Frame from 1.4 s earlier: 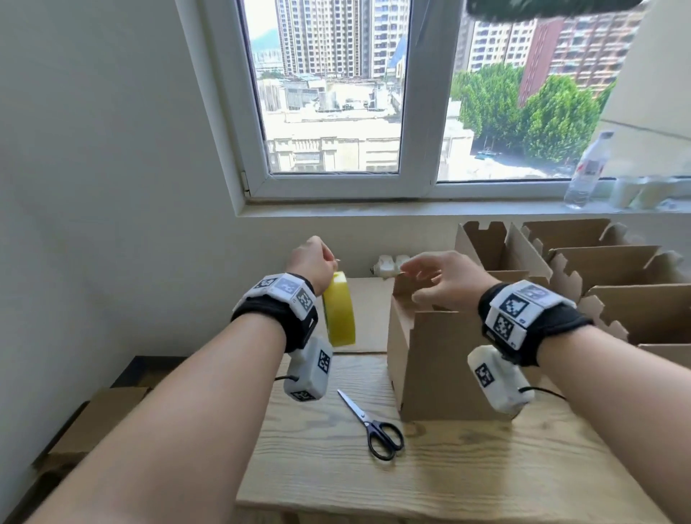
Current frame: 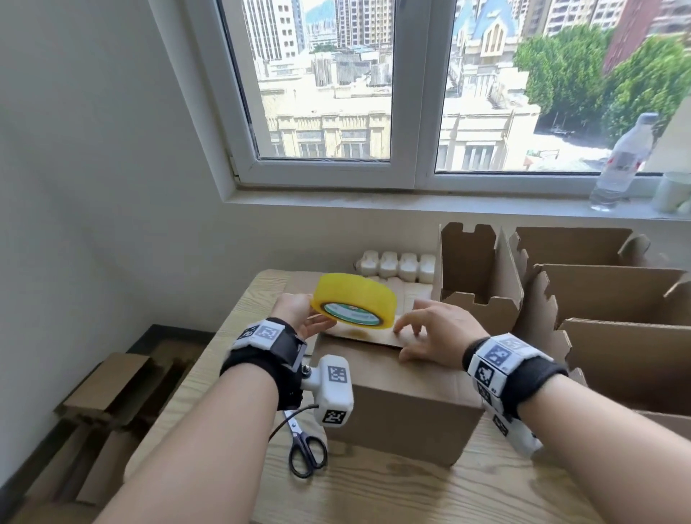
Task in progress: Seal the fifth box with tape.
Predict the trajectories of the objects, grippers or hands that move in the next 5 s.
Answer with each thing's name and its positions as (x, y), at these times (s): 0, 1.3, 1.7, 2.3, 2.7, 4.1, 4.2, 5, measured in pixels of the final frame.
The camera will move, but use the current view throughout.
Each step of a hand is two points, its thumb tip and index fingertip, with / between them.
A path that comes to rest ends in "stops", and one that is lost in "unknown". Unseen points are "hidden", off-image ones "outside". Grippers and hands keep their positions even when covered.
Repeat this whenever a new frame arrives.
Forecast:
yellow tape roll: (354, 300) (394, 314) (368, 313) (361, 317) (350, 320) (358, 320) (365, 320) (399, 327)
left hand: (317, 304)/(328, 302) (339, 313)/(344, 311) (324, 326)/(328, 323) (293, 330)/(293, 330) (315, 352)/(313, 352) (350, 358)/(349, 335) (351, 358)/(351, 333) (360, 347)/(355, 319)
right hand: (394, 354)/(392, 333) (412, 332)/(429, 314) (389, 313)/(401, 296) (386, 314)/(390, 294) (376, 312)/(379, 295) (384, 323)/(375, 304) (392, 318)/(381, 303) (406, 295)/(398, 286)

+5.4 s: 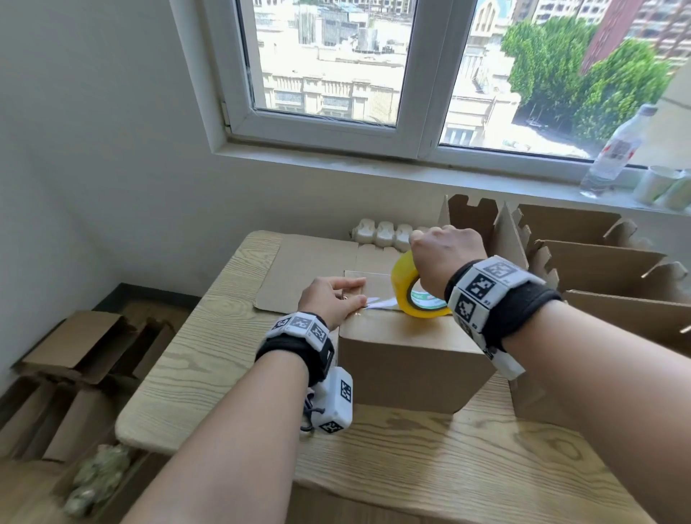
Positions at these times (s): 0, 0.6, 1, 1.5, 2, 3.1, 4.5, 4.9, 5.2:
yellow tape roll: (418, 287) (414, 285) (412, 291) (466, 304) (525, 329) (520, 357) (505, 360) (506, 331) (502, 256)
brown cardboard box: (405, 346) (391, 355) (402, 364) (404, 356) (410, 355) (410, 355) (421, 367) (409, 356) (433, 334)
left hand: (368, 298)/(364, 280) (355, 300)/(355, 276) (372, 299)/(368, 267) (386, 290)/(379, 268) (394, 291)/(378, 266) (400, 296)/(381, 270) (485, 384)/(489, 293) (450, 365)/(471, 297) (444, 324)/(451, 250)
right hand: (430, 248)/(417, 245) (430, 282)/(426, 250) (434, 290)/(428, 261) (479, 291)/(472, 278) (528, 303)/(524, 297) (536, 334)/(527, 331) (516, 332)/(507, 320) (530, 321)/(523, 300) (529, 245)/(534, 217)

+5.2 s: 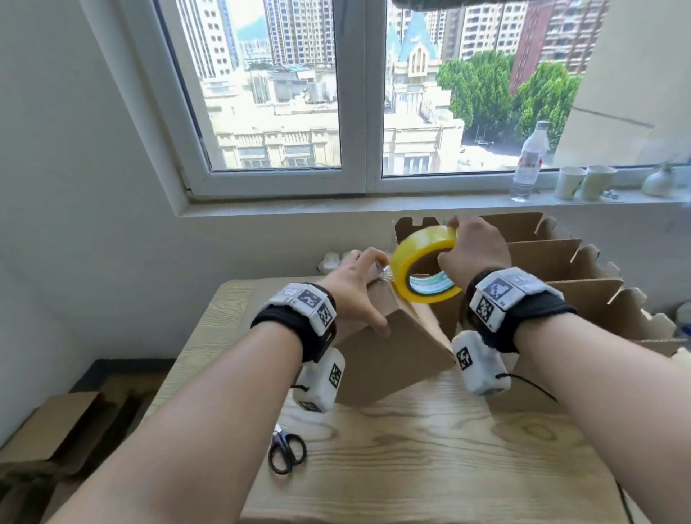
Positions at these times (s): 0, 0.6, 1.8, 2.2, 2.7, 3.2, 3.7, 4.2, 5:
yellow tape roll: (428, 265) (303, 311) (339, 310) (351, 307) (351, 311) (341, 331) stops
brown cardboard box: (389, 344) (351, 373) (348, 371) (355, 370) (359, 370) (352, 371) (352, 370) (359, 362) (359, 362)
left hand: (390, 332)/(388, 267) (336, 364)/(329, 316) (336, 352)/(304, 317) (347, 353)/(339, 337) (343, 360)/(340, 347) (334, 366)/(325, 345) (321, 371)/(314, 337) (279, 385)/(285, 355) (251, 429)/(257, 410)
right hand: (446, 252)/(447, 228) (329, 289)/(312, 272) (357, 303)/(367, 303) (371, 298)/(374, 294) (363, 304)/(374, 307) (369, 317)/(383, 311) (355, 353)/(363, 354) (347, 393)/(359, 401) (282, 436)/(285, 436)

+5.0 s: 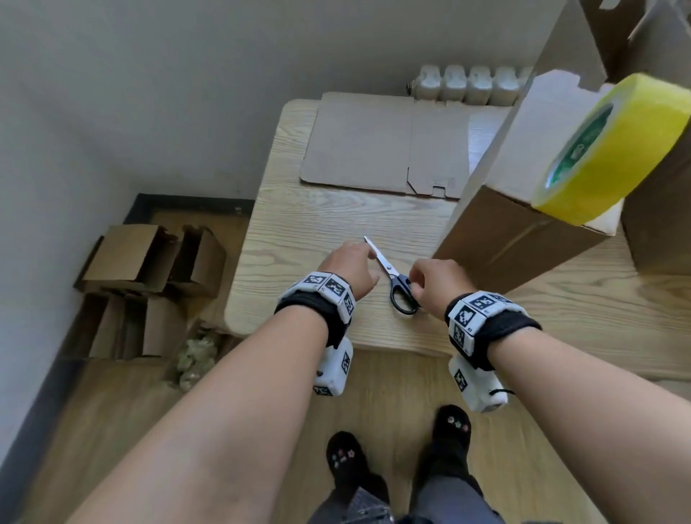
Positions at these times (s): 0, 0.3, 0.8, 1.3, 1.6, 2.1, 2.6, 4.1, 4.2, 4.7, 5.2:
yellow tape roll: (610, 151) (610, 151) (610, 151) (610, 151) (617, 152) (629, 128) (624, 124) (611, 117) (609, 115) (620, 111) (623, 113)
black-handled scissors: (394, 277) (395, 278) (427, 287) (524, 266) (638, 236) (682, 219) (627, 212) (649, 213) (650, 213) (657, 204) (644, 195)
left hand: (376, 271)/(374, 252) (376, 282)/(374, 266) (391, 261)/(395, 245) (488, 217)/(527, 143) (577, 211)/(578, 184) (566, 188)/(574, 166) (589, 190)/(583, 155) (599, 176)/(591, 127) (601, 173)/(589, 129) (608, 156)/(609, 105) (610, 153)/(610, 109)
right hand: (414, 281)/(413, 280) (405, 296)/(410, 285) (433, 293)/(437, 285) (549, 280)/(528, 272) (679, 244)/(643, 233) outside (672, 226)/(634, 212) outside/(674, 216) outside/(671, 218) outside/(690, 215) outside/(678, 206)

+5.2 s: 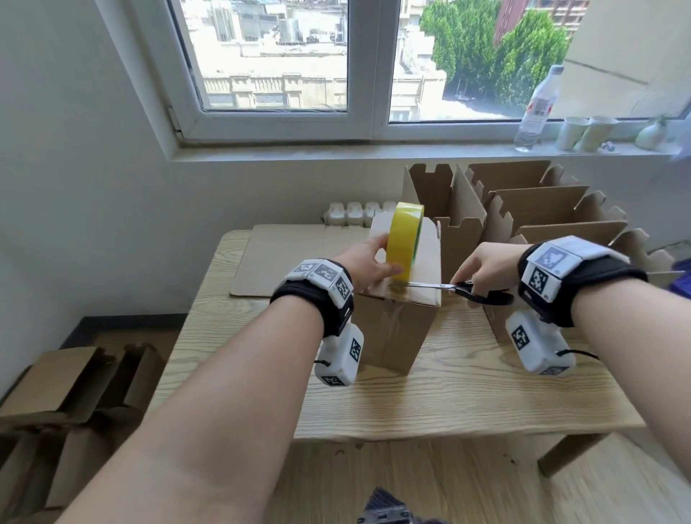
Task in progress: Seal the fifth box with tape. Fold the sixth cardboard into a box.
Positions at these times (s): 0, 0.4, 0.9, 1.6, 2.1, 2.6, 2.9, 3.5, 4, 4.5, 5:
yellow tape roll: (405, 242) (395, 236) (371, 225) (255, 305) (235, 357) (242, 362) (245, 357) stops
black-handled scissors: (452, 287) (450, 288) (443, 256) (302, 284) (288, 345) (284, 361) (304, 365) stops
brown cardboard box: (399, 300) (399, 300) (399, 300) (399, 300) (399, 300) (399, 300) (399, 300) (399, 300) (402, 290) (413, 287) (435, 314)
left hand: (400, 265)/(400, 239) (394, 257)/(390, 234) (376, 236)/(368, 218) (252, 321)/(251, 307) (228, 384)/(231, 367) (240, 393)/(237, 380) (228, 388)/(235, 364) (282, 302)/(285, 291) (382, 263)/(360, 257) (388, 297)/(372, 239) (411, 300)/(394, 274)
right hand: (475, 292)/(451, 294) (470, 298)/(451, 292) (466, 258)/(444, 256) (313, 287)/(314, 281) (310, 351)/(307, 356) (305, 372)/(307, 376) (307, 370)/(304, 369) (328, 287)/(315, 289) (425, 276)/(435, 249) (437, 254)/(471, 218) (466, 250)/(487, 246)

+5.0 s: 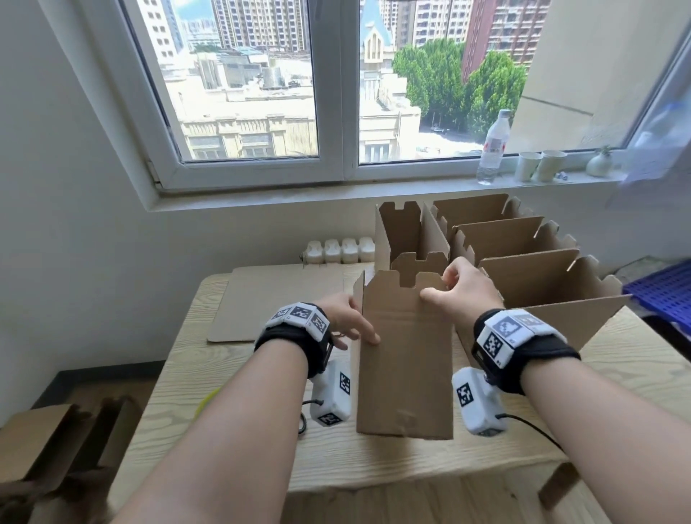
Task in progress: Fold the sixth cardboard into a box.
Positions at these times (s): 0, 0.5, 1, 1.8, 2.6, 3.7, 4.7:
brown cardboard box: (405, 351) (429, 341) (433, 333) (436, 320) stops
flat cardboard sheet: (279, 298) (279, 298) (279, 298) (279, 298) (279, 298) (282, 279) (297, 284)
left hand: (376, 341)/(359, 316) (392, 358)/(386, 335) (422, 356)/(405, 335) (334, 318)/(338, 316) (231, 315)/(227, 307) (219, 302)/(223, 291) (254, 235)/(204, 242)
right hand: (424, 290)/(443, 284) (466, 306)/(465, 288) (481, 319)/(468, 312) (392, 282)/(386, 284) (321, 316)/(323, 313) (307, 272)/(313, 247) (297, 250)/(287, 237)

